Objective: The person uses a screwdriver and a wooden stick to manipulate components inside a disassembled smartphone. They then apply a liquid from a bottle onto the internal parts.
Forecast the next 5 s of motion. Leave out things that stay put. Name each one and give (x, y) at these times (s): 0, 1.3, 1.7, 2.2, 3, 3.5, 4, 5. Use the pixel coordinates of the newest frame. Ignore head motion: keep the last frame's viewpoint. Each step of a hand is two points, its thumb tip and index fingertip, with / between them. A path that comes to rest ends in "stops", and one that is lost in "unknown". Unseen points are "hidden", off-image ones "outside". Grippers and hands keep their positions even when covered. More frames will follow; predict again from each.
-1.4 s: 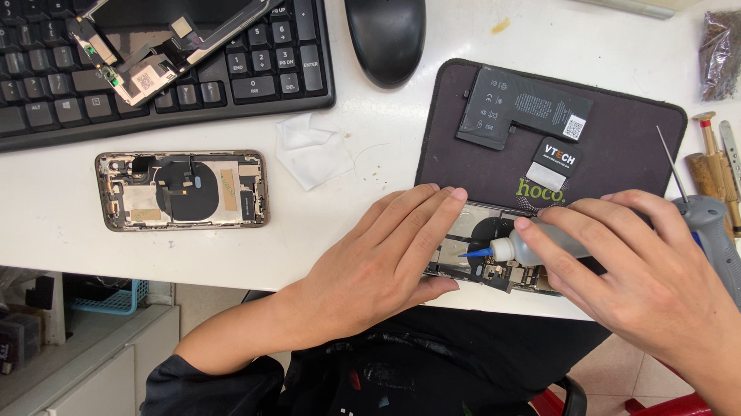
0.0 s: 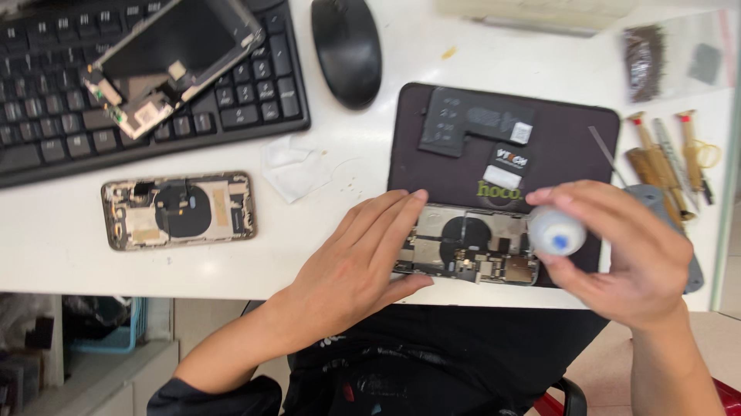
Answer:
translucent squeeze bottle with blue nozzle: (555, 230) (588, 59) stops
right hand: (539, 244)/(559, 192) (427, 337)/(427, 262) (432, 335)/(423, 257) (431, 328)/(420, 253) (440, 343)/(429, 254) (436, 346)/(419, 258) (443, 337)/(428, 253) (436, 341)/(421, 248)

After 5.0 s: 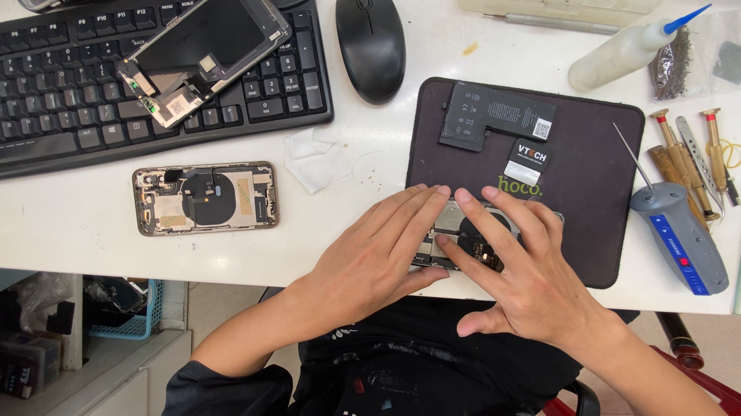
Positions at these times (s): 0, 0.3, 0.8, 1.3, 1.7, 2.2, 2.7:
right hand: (455, 332)/(440, 242) (454, 328)/(442, 240) (460, 336)/(441, 247) (464, 337)/(440, 251) (469, 345)/(452, 250) (473, 303)/(452, 216) (466, 302)/(447, 213)

